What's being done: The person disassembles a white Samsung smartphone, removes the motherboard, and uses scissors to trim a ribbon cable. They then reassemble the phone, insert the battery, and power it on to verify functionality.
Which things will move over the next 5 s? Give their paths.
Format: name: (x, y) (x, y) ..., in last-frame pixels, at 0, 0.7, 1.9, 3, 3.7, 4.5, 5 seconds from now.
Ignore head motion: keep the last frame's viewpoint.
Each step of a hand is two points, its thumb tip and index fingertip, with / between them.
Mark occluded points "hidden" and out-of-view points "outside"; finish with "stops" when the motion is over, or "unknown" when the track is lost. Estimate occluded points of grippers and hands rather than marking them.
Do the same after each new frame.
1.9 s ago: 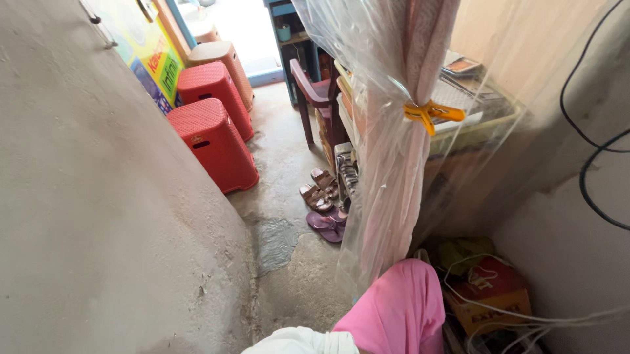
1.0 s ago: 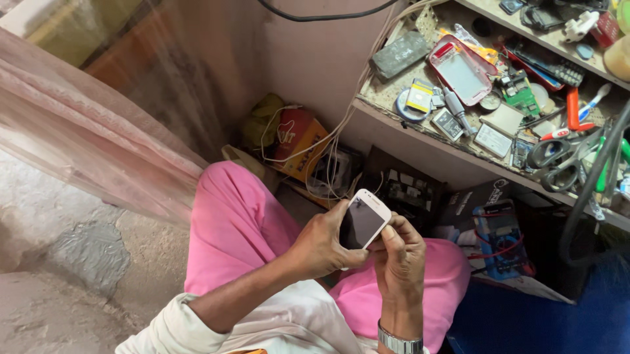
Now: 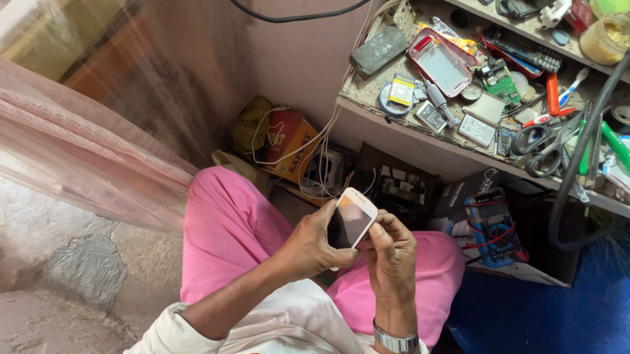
white Samsung smartphone: (350, 220) (345, 224) (344, 227) (342, 231) (369, 202) (366, 224) (348, 222)
left hand: (357, 252)/(354, 210) (357, 257)/(359, 217) (350, 263)/(352, 219) (347, 268)/(343, 227) (357, 223)/(367, 210) (369, 257)/(369, 216) (357, 252)/(353, 214)
right hand: (374, 225)/(369, 221) (372, 231)/(364, 224) (364, 235)/(361, 232) (362, 242)/(365, 216) (348, 205)/(352, 182) (387, 235)/(392, 211) (365, 229)/(366, 206)

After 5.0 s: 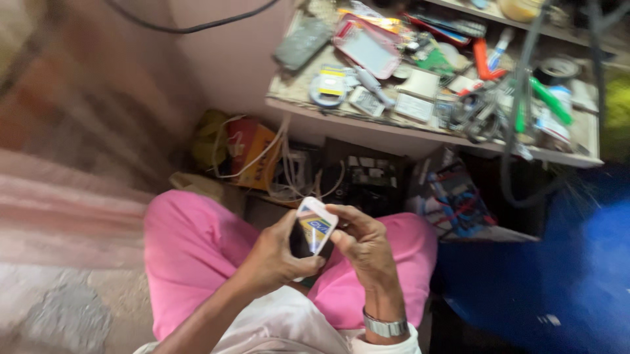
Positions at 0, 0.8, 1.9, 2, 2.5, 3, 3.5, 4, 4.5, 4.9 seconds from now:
white Samsung smartphone: (311, 230) (308, 231) (310, 232) (310, 232) (309, 232) (310, 232) (298, 225) (289, 222) (276, 219) (263, 230)
black-labelled phone battery: hidden hidden hidden hidden hidden hidden hidden hidden (369, 189) (430, 95)
left hand: (323, 260)/(315, 221) (322, 262)/(320, 223) (325, 264)/(320, 223) (323, 264)/(319, 225) (322, 264)/(318, 226) (323, 264)/(320, 225) (311, 244)/(314, 221) (307, 243)/(297, 209) (294, 241)/(284, 207) (265, 254)/(279, 208)
right hand: (331, 234)/(328, 210) (331, 235)/(325, 208) (332, 237)/(325, 210) (331, 237)/(325, 210) (331, 238)/(325, 209) (332, 237)/(326, 209) (314, 251)/(317, 212) (303, 244)/(299, 213) (380, 188)/(382, 173) (438, 89)/(439, 80)

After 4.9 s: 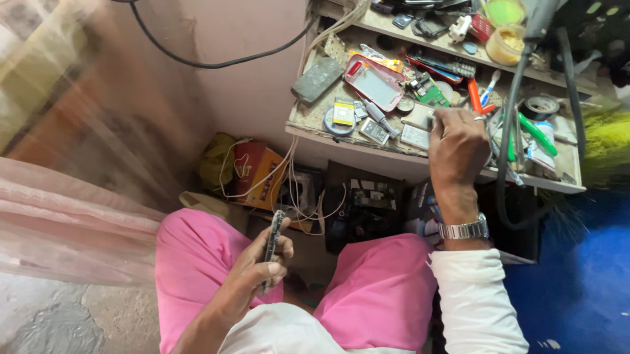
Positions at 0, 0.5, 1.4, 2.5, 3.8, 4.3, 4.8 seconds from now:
white Samsung smartphone: (273, 246) (267, 251) (270, 232) (266, 257) (279, 265) (288, 275) (295, 270)
grey phone battery: (374, 131) (368, 123) (288, 233) (265, 270) hidden hidden hidden
left hand: (275, 269)/(287, 224) (266, 268)/(285, 226) (253, 231)/(290, 220) (267, 305)/(292, 225) (288, 304)/(293, 252) (302, 312)/(302, 267) (311, 292)/(309, 265)
right hand: (437, 118)/(439, 109) (369, 136)/(380, 123) (299, 242)/(304, 237) (267, 299)/(277, 272) (283, 297)/(296, 263) (283, 320)/(299, 270) (298, 304)/(309, 260)

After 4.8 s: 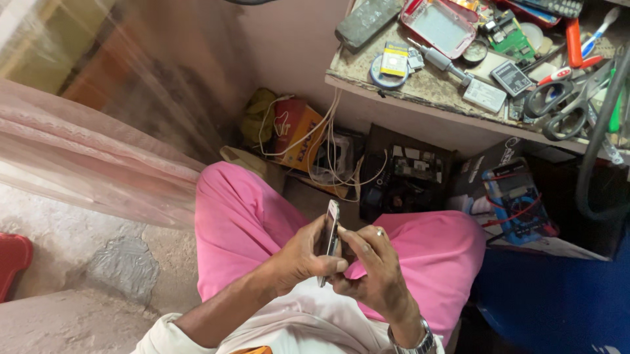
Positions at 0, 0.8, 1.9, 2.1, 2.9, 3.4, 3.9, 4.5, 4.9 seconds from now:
white Samsung smartphone: (329, 239) (342, 247) (325, 246) (319, 239) (345, 232) (375, 225) (377, 224) (377, 224) (369, 167)
left hand: (344, 264)/(343, 236) (353, 272)/(351, 247) (331, 274)/(331, 241) (325, 269)/(327, 233) (347, 261)/(350, 219) (372, 256)/(369, 215) (372, 254)/(368, 211) (372, 256)/(368, 211) (377, 192)/(358, 154)
right hand: (328, 273)/(344, 230) (358, 246)/(344, 214) (341, 254)/(328, 218) (336, 252)/(326, 212) (360, 243)/(348, 205) (390, 239)/(384, 200) (394, 237)/(386, 198) (395, 237)/(387, 198) (419, 229)/(407, 177)

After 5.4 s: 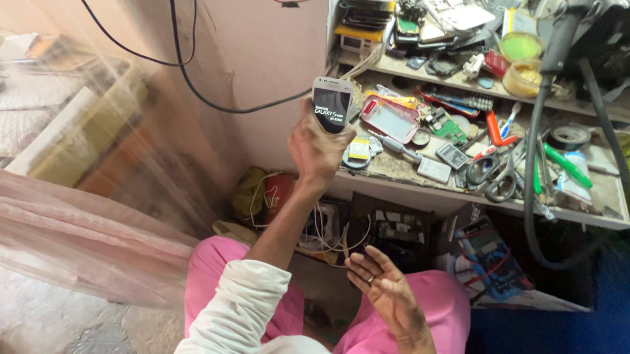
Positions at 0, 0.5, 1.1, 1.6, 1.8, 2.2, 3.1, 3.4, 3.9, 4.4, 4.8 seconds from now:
right hand: (381, 282)/(367, 248) (373, 283)/(361, 253) (365, 281)/(356, 256) (354, 282)/(354, 265) (353, 287)/(351, 271) (350, 288)/(349, 272) stops

